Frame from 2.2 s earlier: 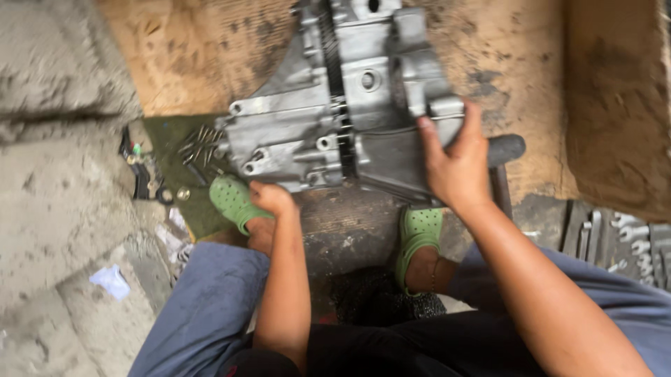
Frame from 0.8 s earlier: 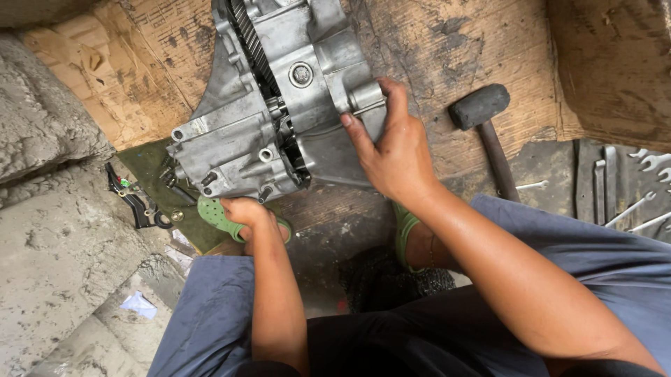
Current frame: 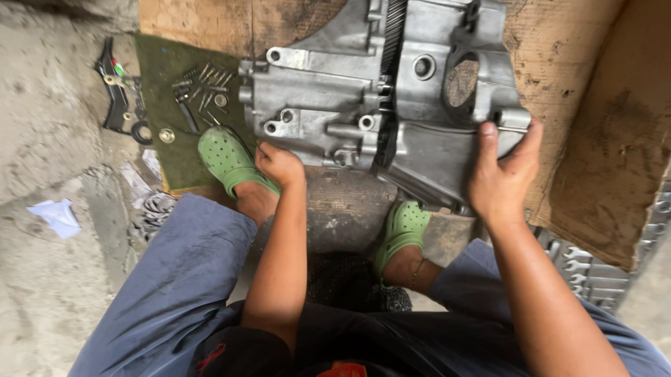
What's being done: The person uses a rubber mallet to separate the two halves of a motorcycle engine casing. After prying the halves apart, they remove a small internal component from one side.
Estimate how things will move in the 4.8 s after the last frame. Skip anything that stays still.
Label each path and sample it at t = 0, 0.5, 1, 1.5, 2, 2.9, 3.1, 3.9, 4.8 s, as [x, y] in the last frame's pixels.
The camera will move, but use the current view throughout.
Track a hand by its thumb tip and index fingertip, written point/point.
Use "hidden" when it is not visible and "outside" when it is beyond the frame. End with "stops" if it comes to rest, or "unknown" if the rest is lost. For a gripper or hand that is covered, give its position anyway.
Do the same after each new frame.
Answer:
deep domed aluminium casing half with gear shafts: [318, 92] [330, 84] [333, 35] [370, 17] [375, 8] [351, 15] [373, 20] [390, 58] [411, 97]
aluminium casing half with large ring gear: [453, 99] [467, 90] [452, 96] [444, 114] [436, 108] [391, 97] [409, 115] [394, 135] [409, 158]
left hand: [260, 140]/[270, 138] [269, 132]/[288, 130] [222, 66]/[238, 60] [256, 15]/[255, 9] outside/[264, 1] outside outside [297, 60]/[293, 71] [336, 124]/[327, 125]
right hand: [487, 124]/[510, 117] [505, 116]/[517, 111] [511, 125]/[512, 119] [500, 141]/[501, 145] [500, 127]/[500, 134] [466, 147]/[470, 145] [455, 160]/[456, 162] [473, 159]/[493, 159] [505, 125]/[486, 111]

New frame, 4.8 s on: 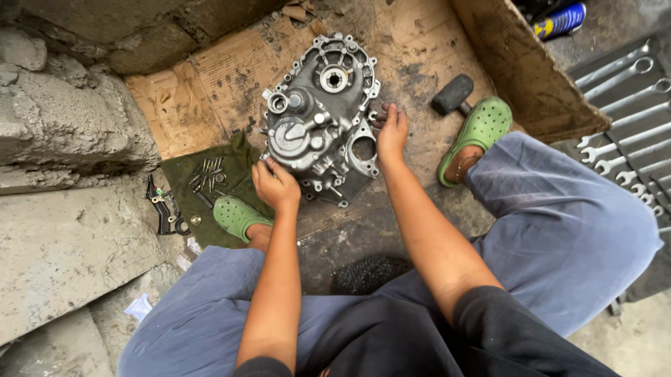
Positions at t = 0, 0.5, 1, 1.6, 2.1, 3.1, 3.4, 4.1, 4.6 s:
deep domed aluminium casing half with gear shafts: [312, 115] [323, 115] [323, 111] [344, 146] [341, 157] [335, 156] [334, 156] [294, 186] [275, 186]
aluminium casing half with large ring gear: [351, 157] [309, 128] stops
left hand: [268, 152]/[270, 158] [265, 177]/[291, 171] [271, 154]/[295, 159] [281, 175]/[299, 165] [287, 194]/[302, 189] [279, 203]/[298, 194] [261, 199]/[292, 186] [254, 238]/[268, 216] [248, 235]/[260, 215]
right hand: [393, 97]/[381, 98] [392, 65]/[379, 74] outside [353, 65]/[370, 57] [358, 68]/[374, 69] [344, 49]/[361, 48] [344, 38]/[366, 34] [259, 72]/[273, 42] [233, 95]/[238, 71]

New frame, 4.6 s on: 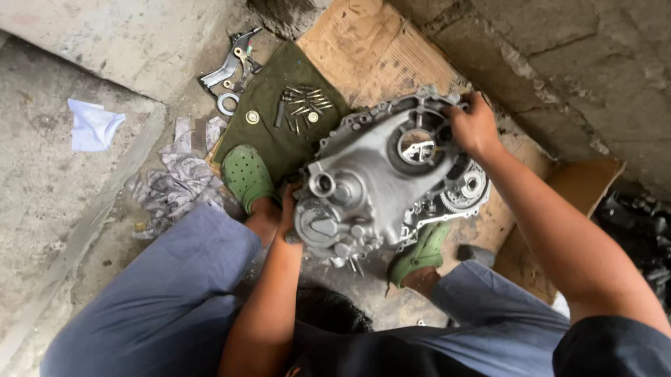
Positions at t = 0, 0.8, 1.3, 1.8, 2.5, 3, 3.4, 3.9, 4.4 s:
deep domed aluminium casing half with gear shafts: [372, 183] [439, 208] [459, 248] [465, 329] [442, 309] [437, 306] [437, 301] [448, 294] [461, 287]
left hand: [299, 181]/[322, 177] [360, 190]/[389, 195] [405, 220]/[425, 232] [450, 271]/[455, 289] [433, 260]/[430, 279] [433, 255]/[426, 275] [423, 242]/[420, 257] [459, 278]/[416, 236] [491, 276]/[446, 235]
right hand: [448, 106]/[463, 95] [607, 146]/[626, 137] [597, 224]/[610, 217] [541, 328]/[539, 331] [504, 317]/[500, 331] [497, 313]/[493, 329] [493, 311]/[487, 327] [495, 307]/[490, 316] [505, 312]/[495, 317]

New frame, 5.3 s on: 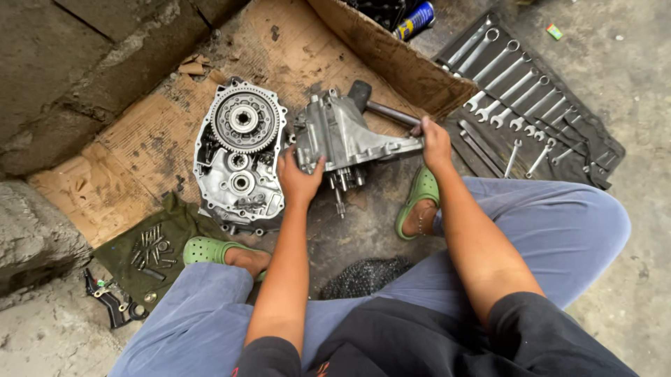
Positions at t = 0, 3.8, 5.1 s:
deep domed aluminium casing half with gear shafts: [344, 136] [327, 157] [350, 99]
aluminium casing half with large ring gear: [241, 155] [230, 171] [238, 151]
left hand: [328, 150]/[294, 135] [271, 192]/[251, 180] [346, 92]/[292, 74]
right hand: [424, 103]/[409, 124] [420, 54]/[441, 53] [438, 36]/[431, 76]

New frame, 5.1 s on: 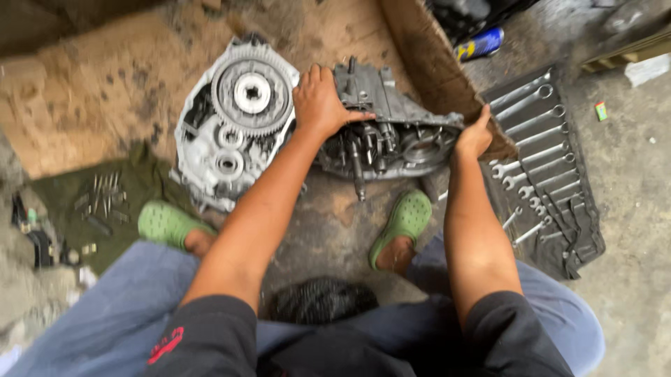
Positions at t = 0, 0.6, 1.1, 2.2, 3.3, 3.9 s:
deep domed aluminium casing half with gear shafts: [383, 124] [409, 89] [412, 87] [406, 88] [398, 95] [398, 95]
left hand: [381, 118]/[331, 71] [434, 2]/outside [372, 97]/[359, 107] [357, 106]/[372, 115] [139, 161]/[165, 160] [209, 200]/[202, 195]
right hand: [498, 90]/[470, 122] [494, 95]/[465, 127] [487, 109]/[459, 119] [495, 90]/[463, 118] [544, 76]/[582, 68] [441, 224]/[450, 215]

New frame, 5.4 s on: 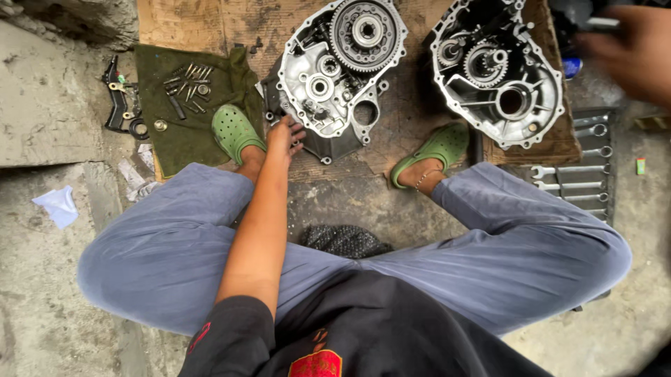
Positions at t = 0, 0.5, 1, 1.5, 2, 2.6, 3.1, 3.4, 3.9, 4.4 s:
aluminium casing half with large ring gear: [335, 71] [336, 76] [343, 83] [341, 74] [331, 89] [330, 108] [336, 104] stops
left hand: [293, 103]/[302, 109] [280, 117]/[285, 124] [277, 92]/[295, 111] [280, 82]/[295, 100] [261, 94]/[273, 120] [277, 117]/[268, 127] [303, 135]/[295, 136] [303, 135]/[295, 136] [308, 128]/[303, 130] [308, 130]/[302, 133]
right hand: [561, 50]/[584, 38] [355, 100]/[361, 103] [350, 111]/[360, 119] [346, 114]/[360, 122] [330, 140]/[348, 145] [351, 132]/[366, 133] [331, 152]/[334, 154] [320, 151]/[331, 144] [330, 151]/[341, 150] [332, 147]/[335, 142]

